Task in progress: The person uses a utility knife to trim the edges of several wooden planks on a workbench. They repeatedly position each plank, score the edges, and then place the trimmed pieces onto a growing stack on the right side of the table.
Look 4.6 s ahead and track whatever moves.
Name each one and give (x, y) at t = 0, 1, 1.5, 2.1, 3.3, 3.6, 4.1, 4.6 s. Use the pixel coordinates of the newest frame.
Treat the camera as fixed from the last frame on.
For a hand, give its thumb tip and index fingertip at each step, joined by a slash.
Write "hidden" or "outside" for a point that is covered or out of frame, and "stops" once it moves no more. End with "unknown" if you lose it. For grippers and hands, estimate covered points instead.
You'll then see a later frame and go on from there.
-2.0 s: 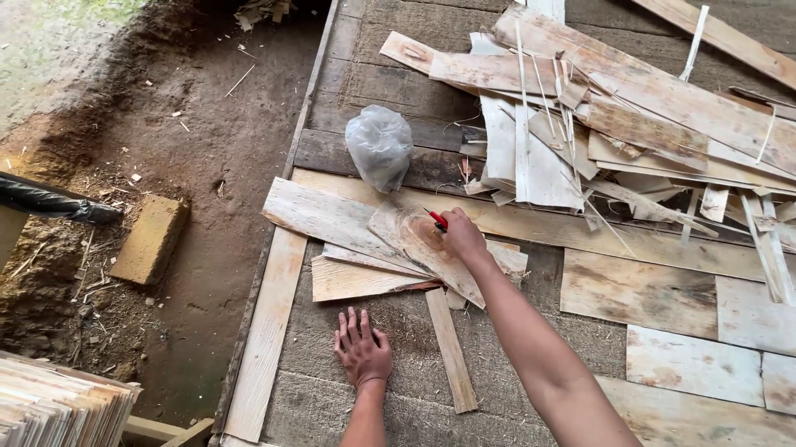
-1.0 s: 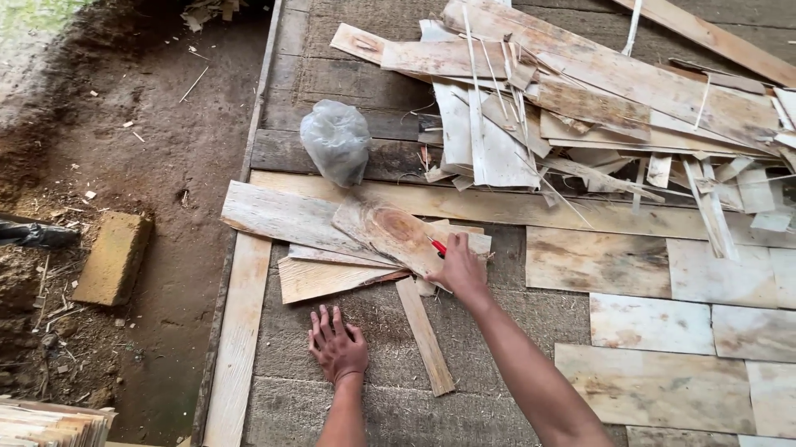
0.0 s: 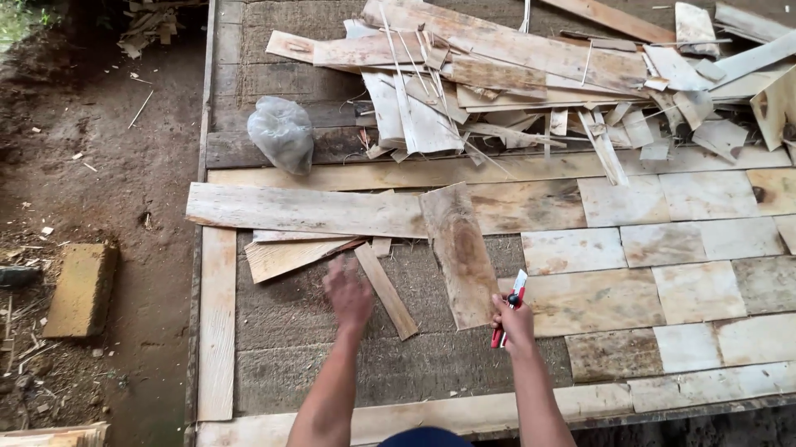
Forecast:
red utility knife: (510, 308) (510, 300) (506, 295) (511, 298) (518, 342) (537, 337) (544, 325) (501, 324)
veneer plank with oval knot: (460, 256) (458, 249) (452, 247) (459, 246) (424, 325) (437, 330) (441, 329) (401, 337)
short narrow wood strip: (386, 291) (367, 312) stops
small square wood scrap: (382, 246) (382, 246) (385, 249) (373, 175) (355, 186) stops
left hand: (362, 278)/(357, 258) (380, 257)/(373, 250) (382, 257)/(375, 250) (371, 179)/(369, 179) (351, 297)/(356, 296) (362, 306)/(368, 305) (359, 320)/(364, 319) (353, 345)/(330, 338)
right hand: (493, 298)/(497, 300) (492, 289)/(496, 291) (488, 285)/(493, 286) (494, 287)/(498, 288) (495, 331)/(503, 326) (517, 324)/(521, 322) (527, 318)/(527, 314) (486, 320)/(486, 328)

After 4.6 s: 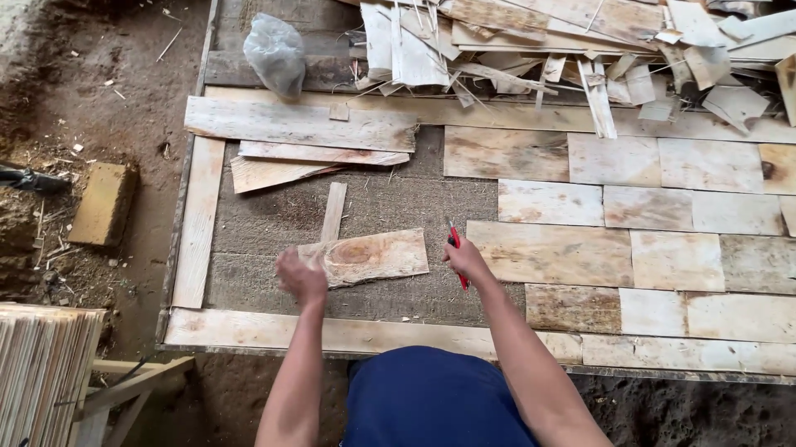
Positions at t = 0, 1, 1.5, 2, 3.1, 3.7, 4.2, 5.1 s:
red utility knife: (456, 252) (428, 244) (439, 270) (428, 245) (459, 277) (474, 269) (485, 266) (509, 230)
veneer plank with oval knot: (364, 257) (361, 257) (362, 257) (360, 256) (368, 266) (397, 258) (409, 252) (434, 213)
left hand: (316, 256)/(295, 245) (408, 271)/(408, 237) (411, 278)/(409, 236) (412, 277)/(409, 235) (408, 299)/(413, 248) (395, 252)/(378, 230) (355, 260)/(341, 247) (381, 224)/(367, 208)
right hand: (442, 246)/(442, 255) (416, 251)/(425, 256) (427, 268)/(432, 281) (416, 252)/(422, 258) (441, 278)/(444, 277) (453, 265)/(461, 268) (469, 261)/(477, 262) (495, 225)/(499, 221)

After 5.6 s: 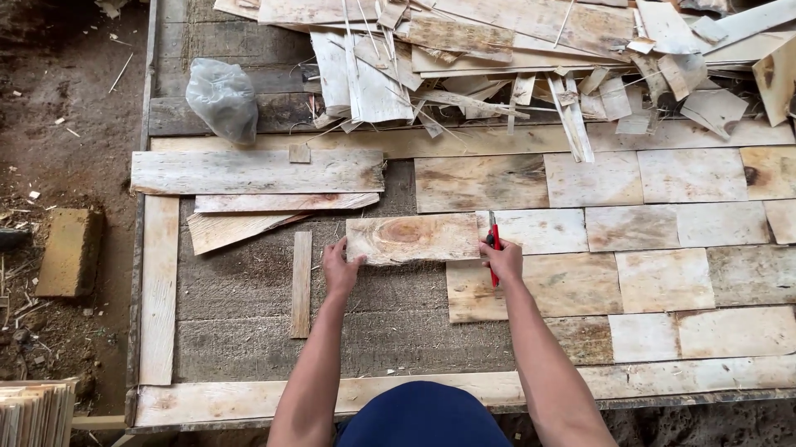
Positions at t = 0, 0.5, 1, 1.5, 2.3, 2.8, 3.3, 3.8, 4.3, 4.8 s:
red utility knife: (494, 247) (493, 245) (493, 244) (492, 243) (494, 246) (416, 296) (419, 321) (424, 297) (393, 296) (394, 309)
veneer plank with oval knot: (413, 237) (413, 236) (413, 235) (413, 235) (406, 234) (389, 244) (375, 294) (363, 295) (361, 288) (363, 283)
left hand: (366, 260)/(347, 239) (366, 254)/(347, 235) (365, 255)/(345, 234) (364, 255)/(347, 235) (344, 251)/(337, 240) (379, 312)/(363, 305) (382, 340)/(355, 312) (384, 335)/(368, 303) (389, 330)/(378, 294) (386, 327)/(380, 291)
right hand: (477, 246)/(482, 240) (477, 244)/(481, 238) (478, 245)/(480, 238) (478, 244)/(481, 237) (479, 243)/(484, 238) (397, 290)/(404, 287) (396, 320)/(405, 310) (403, 298)/(411, 297) (380, 306)/(395, 302) (386, 325)/(398, 320)

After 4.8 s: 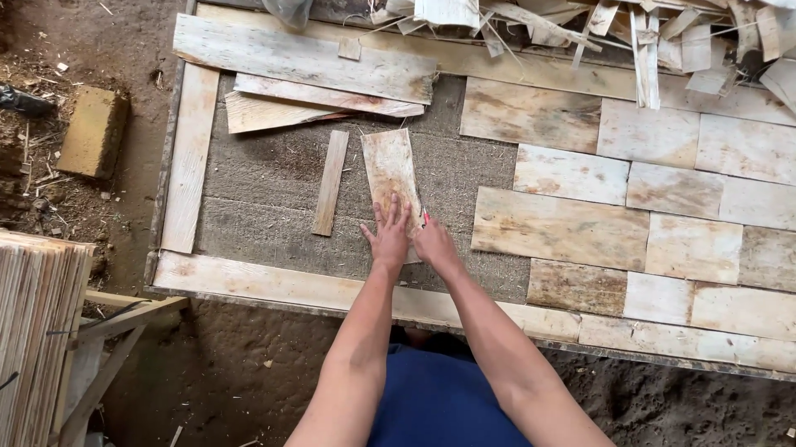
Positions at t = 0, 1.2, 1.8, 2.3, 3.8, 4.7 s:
red utility knife: (424, 222) (439, 241) (426, 218) (427, 220) (442, 237) (434, 256)
right hand: (414, 234)/(425, 235) (429, 243)/(433, 251) (416, 227)/(428, 230) (415, 231)/(428, 232) (430, 242)/(440, 245) (426, 262)/(435, 263)

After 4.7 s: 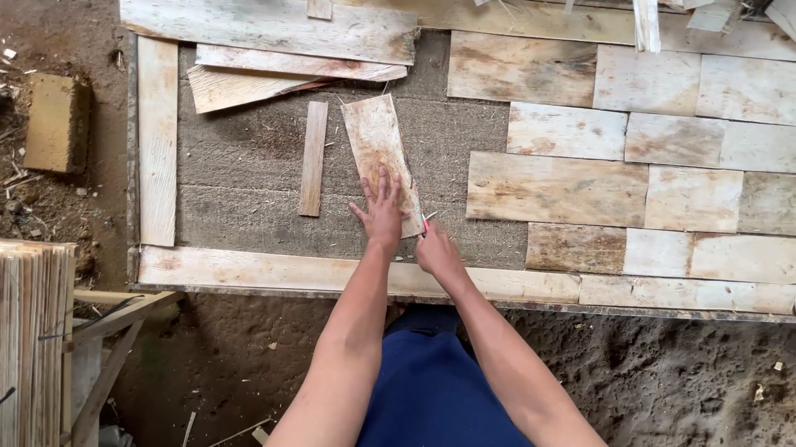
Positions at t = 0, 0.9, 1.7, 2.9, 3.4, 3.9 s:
red utility knife: (427, 230) (440, 229) (462, 202) (411, 142) (402, 145) (408, 167)
veneer plank with oval knot: (382, 166) (385, 174) (388, 147) (386, 189) stops
left hand: (406, 217)/(399, 177) (387, 219)/(390, 191) (375, 133)/(371, 127) (399, 188)/(391, 153) stops
right hand: (418, 237)/(428, 237) (418, 234)/(432, 229) (431, 198)/(449, 195) (399, 149)/(411, 157) (390, 155)/(403, 160) (396, 177)/(410, 180)

